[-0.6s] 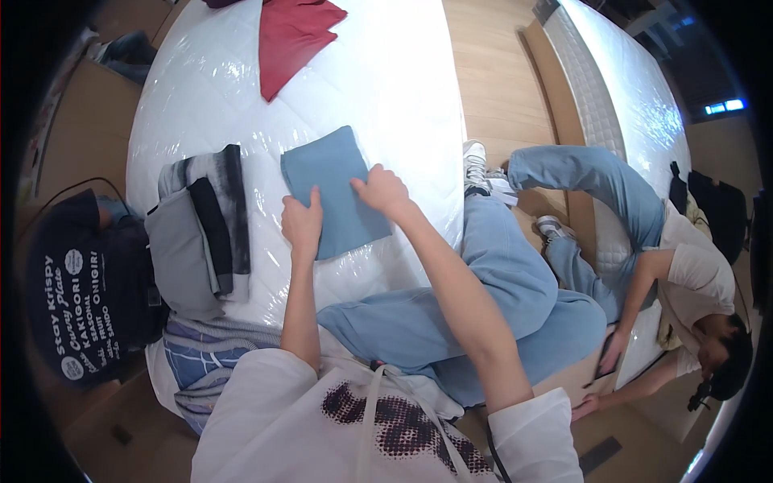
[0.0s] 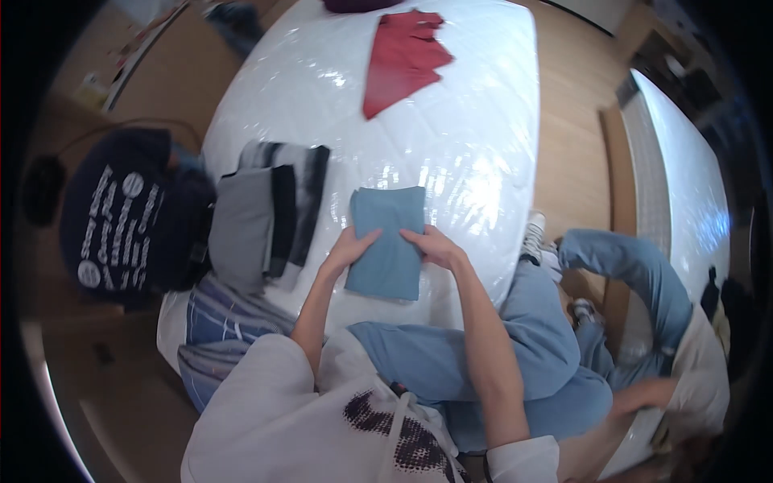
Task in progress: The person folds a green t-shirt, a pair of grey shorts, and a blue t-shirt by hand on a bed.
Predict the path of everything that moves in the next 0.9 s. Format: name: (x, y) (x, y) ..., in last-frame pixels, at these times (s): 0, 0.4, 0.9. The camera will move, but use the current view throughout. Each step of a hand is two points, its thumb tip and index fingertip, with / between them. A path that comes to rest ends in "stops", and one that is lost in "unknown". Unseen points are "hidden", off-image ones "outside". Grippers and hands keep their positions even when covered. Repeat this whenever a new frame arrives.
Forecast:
folded blue t-shirt: (386, 243) (253, 239) (228, 225)
left hand: (378, 231)/(374, 229) (229, 233)/(232, 223) (213, 217)/(201, 217)
right hand: (400, 230)/(402, 234) (271, 234)/(278, 218) (285, 228)/(296, 230)

